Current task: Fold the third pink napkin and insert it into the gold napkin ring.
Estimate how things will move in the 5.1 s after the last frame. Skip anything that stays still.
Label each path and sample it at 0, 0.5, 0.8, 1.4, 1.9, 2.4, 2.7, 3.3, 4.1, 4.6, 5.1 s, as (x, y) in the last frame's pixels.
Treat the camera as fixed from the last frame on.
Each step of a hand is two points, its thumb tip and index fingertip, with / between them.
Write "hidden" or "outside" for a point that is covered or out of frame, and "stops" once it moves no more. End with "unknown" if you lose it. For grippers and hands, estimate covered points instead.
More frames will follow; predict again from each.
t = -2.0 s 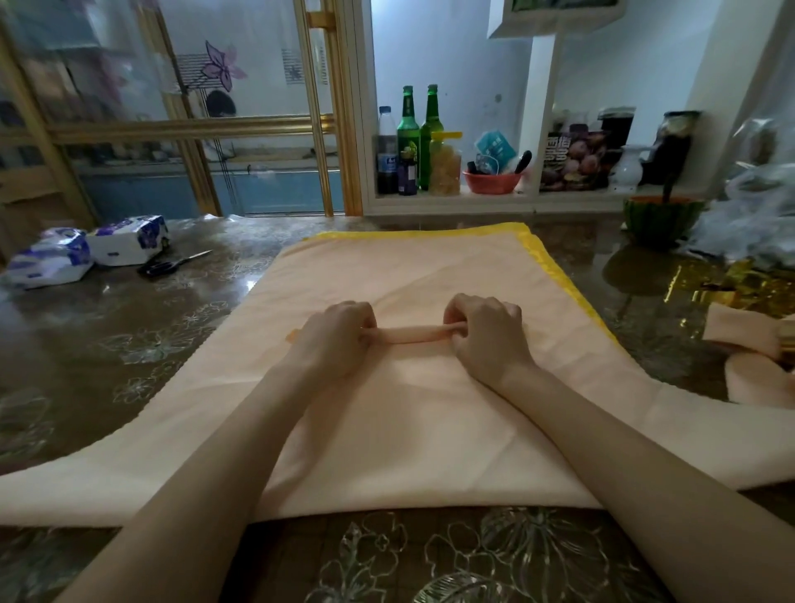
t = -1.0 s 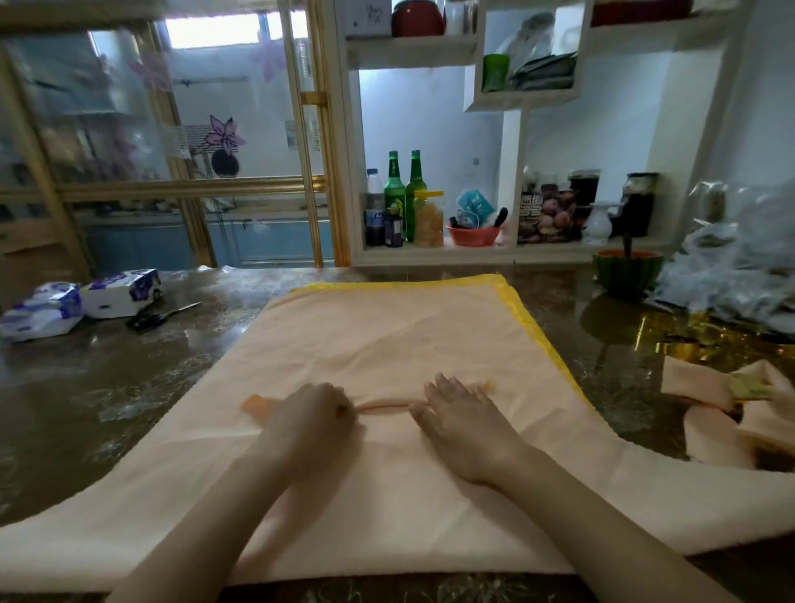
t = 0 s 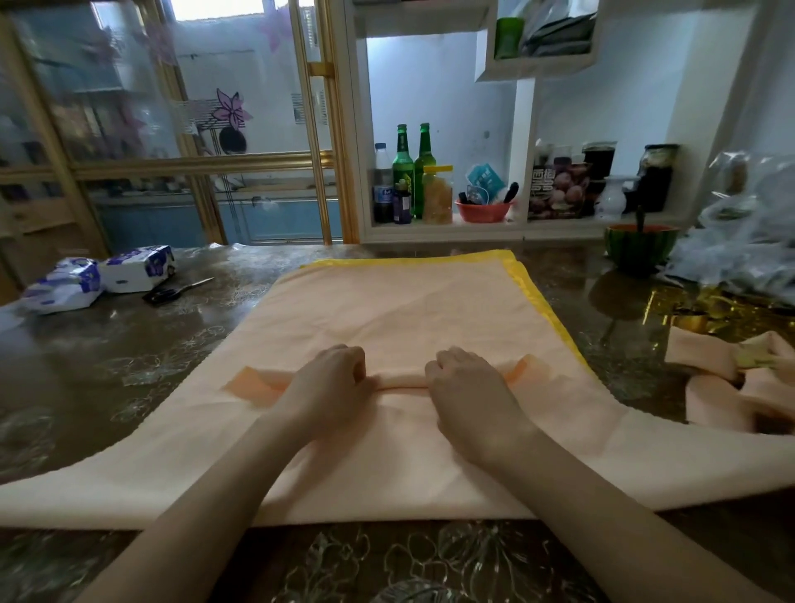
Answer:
left hand: (374, 373)/(363, 379) (350, 380)/(357, 381) (356, 372)/(363, 358) (380, 371)/(362, 382) (373, 377)/(378, 372) (397, 390)/(380, 389) (392, 387)/(388, 371) (375, 382)/(374, 376) (378, 402)/(370, 386) (379, 420)/(374, 398) (385, 418)/(369, 409)
right hand: (448, 373)/(425, 360) (448, 369)/(450, 360) (455, 360)/(449, 352) (455, 372)/(446, 363) (437, 374)/(427, 364) (453, 385)/(441, 382) (408, 376)/(422, 375) (428, 385)/(431, 378) (431, 401)/(431, 395) (443, 415)/(441, 407) (436, 436)/(433, 429)

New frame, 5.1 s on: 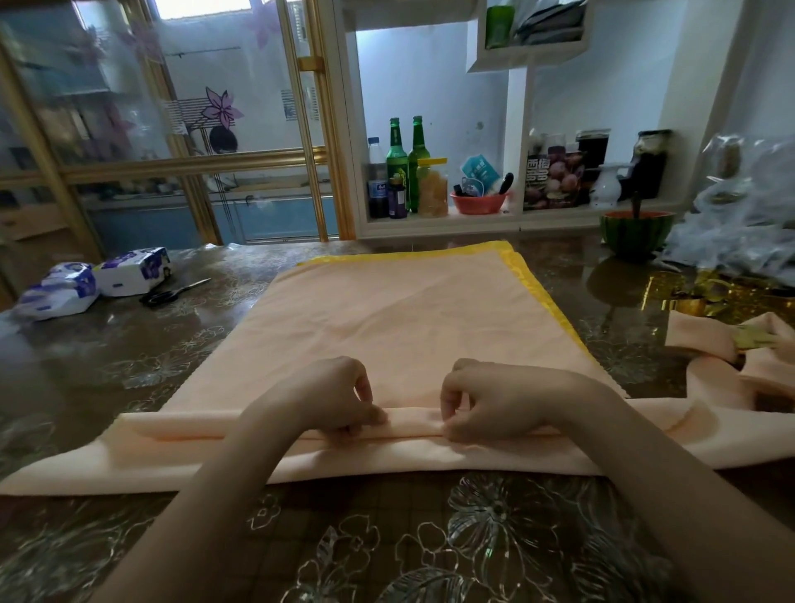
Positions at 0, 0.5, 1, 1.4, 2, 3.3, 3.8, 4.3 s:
pink cloth napkin: (410, 435) (416, 437) (412, 450) (408, 449) (422, 461) (373, 528) (442, 500) (391, 476)
left hand: (389, 412)/(373, 403) (393, 423)/(383, 410) (406, 471)/(391, 424) (403, 462)/(395, 420) (412, 477)/(404, 444) unknown
right hand: (441, 427)/(437, 421) (447, 428)/(434, 409) (436, 432)/(428, 423) (414, 440)/(417, 421) (435, 447)/(439, 422) (367, 582)/(379, 585) (446, 476)/(427, 468) (408, 475)/(387, 451)

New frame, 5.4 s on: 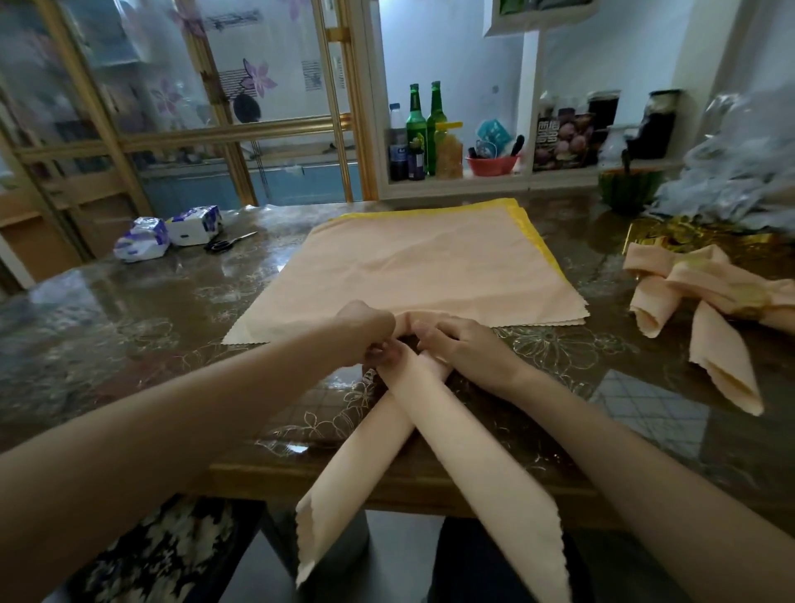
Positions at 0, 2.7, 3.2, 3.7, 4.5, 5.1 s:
pink cloth napkin: (416, 373) (459, 295) (458, 291) (456, 288) (458, 285) (463, 302)
gold napkin ring: hidden (525, 259) (520, 284) (515, 300) (513, 286) (497, 272)
left hand: (379, 333)/(386, 338) (454, 284)/(398, 247) (500, 315)/(499, 289) (498, 290)/(500, 294) (523, 304)/(513, 269) (502, 290)/(493, 261)
right hand: (410, 327)/(418, 350) (526, 254)/(525, 261) (523, 275)/(519, 284) (517, 288)/(514, 245) (515, 296)/(507, 264) (529, 268)/(522, 262)

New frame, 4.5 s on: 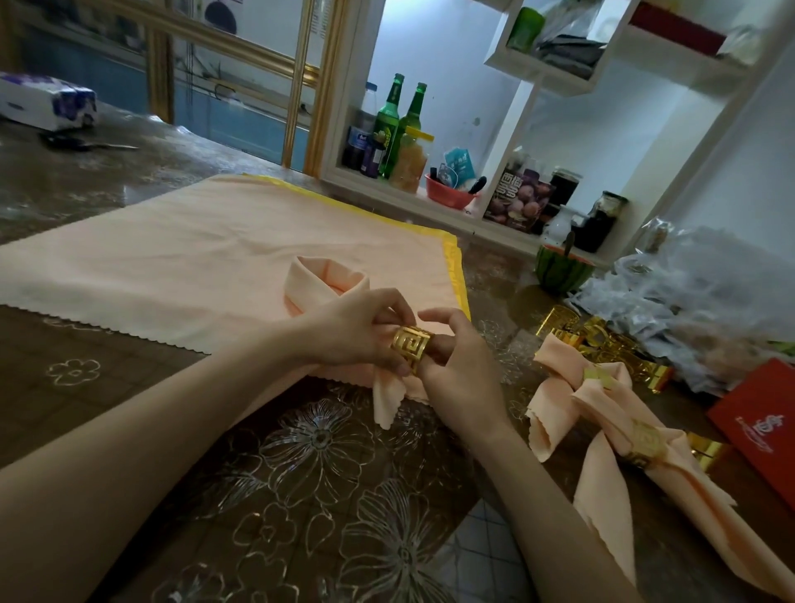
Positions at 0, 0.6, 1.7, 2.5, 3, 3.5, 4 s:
pink cloth napkin: (342, 317) (341, 341) (371, 360) (349, 328) (347, 326) (338, 329) (348, 345)
gold napkin ring: (410, 343) (396, 318) (386, 327) (380, 329) (374, 324) (371, 326) (372, 331)
left hand: (413, 371)/(418, 320) (394, 343)/(397, 302) (404, 366)/(348, 276) (399, 296)/(377, 267) (374, 294)/(375, 288) (347, 313)/(363, 311) (367, 348)/(406, 316)
right hand: (408, 355)/(411, 313) (436, 326)/(430, 318) (399, 323)/(397, 337) (394, 334)/(389, 319) (393, 311)/(379, 320) (379, 321)/(364, 321) (376, 331)/(390, 356)

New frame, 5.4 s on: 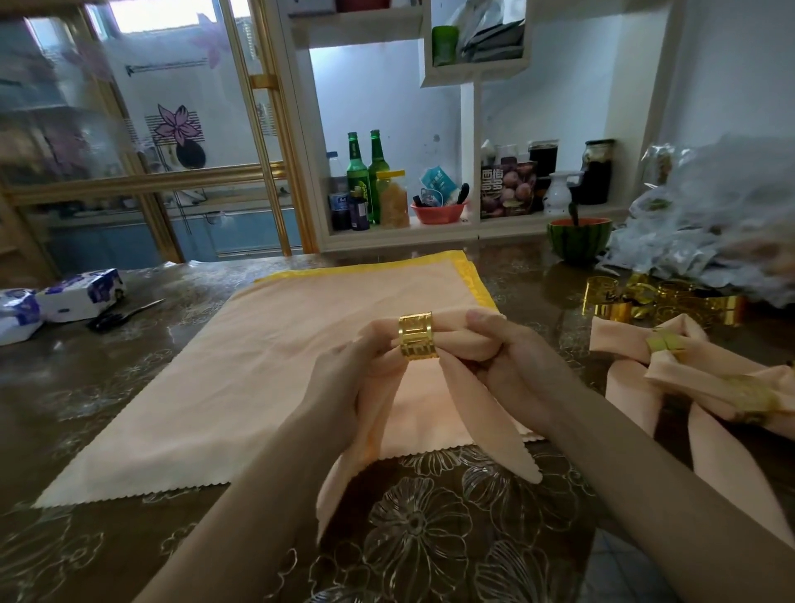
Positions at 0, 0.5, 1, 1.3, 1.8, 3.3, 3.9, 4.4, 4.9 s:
pink cloth napkin: (429, 354) (435, 368) (439, 378) (456, 403) (438, 362) (439, 366) (418, 348) (431, 348) (454, 344)
gold napkin ring: (417, 336) (423, 349) (436, 352) (454, 375) (422, 337) (432, 328) (401, 315) (415, 323) (452, 320)
left hand: (395, 334)/(400, 342) (373, 329)/(384, 335) (426, 334)/(423, 349) (441, 351)/(439, 364) (401, 315)/(406, 327) (425, 317)/(440, 328) (405, 311)/(417, 312) (417, 321)/(422, 316) (439, 296)/(441, 336)
right hand: (462, 314)/(448, 319) (457, 321)/(461, 325) (449, 313)/(460, 341) (436, 384)/(439, 355) (450, 334)/(464, 330) (458, 307)/(460, 313) (428, 357)/(421, 348) (435, 335)/(429, 332) (483, 323)/(485, 322)

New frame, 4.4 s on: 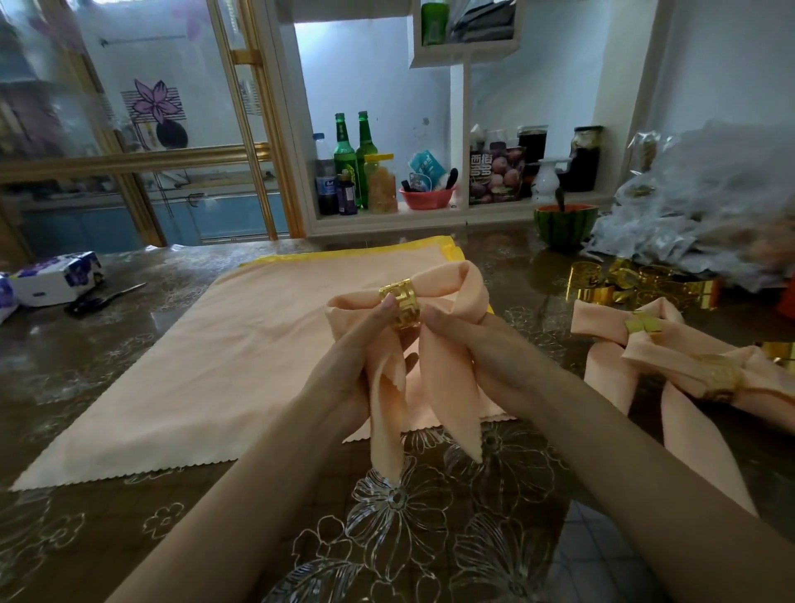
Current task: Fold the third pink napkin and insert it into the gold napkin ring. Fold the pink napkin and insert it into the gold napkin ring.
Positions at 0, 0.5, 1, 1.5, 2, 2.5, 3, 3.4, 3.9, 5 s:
pink cloth napkin: (416, 329) (439, 325) (712, 395) (762, 443) stops
gold napkin ring: (400, 305) (437, 302) (737, 376) (784, 431) outside outside outside outside outside hidden
pink cloth napkin: (304, 329) (304, 329) (304, 329) (304, 329) (304, 329) (308, 341) (309, 355) (278, 405) (276, 476) (308, 412)
left hand: (401, 301)/(407, 297) (424, 277)/(426, 316) (713, 384)/(680, 374) outside/(759, 486) (434, 410)/(401, 360) (407, 387)/(407, 380) (345, 360)/(338, 406) (222, 495)/(225, 521) (132, 483)/(137, 491) (264, 368)/(253, 347)
right hand: (419, 315)/(414, 312) (467, 303)/(469, 303) outside outside (559, 418)/(536, 400) (473, 387)/(441, 353) (478, 394)/(462, 334) (427, 444)/(431, 447) (368, 472)/(379, 462) (316, 374)/(328, 341)

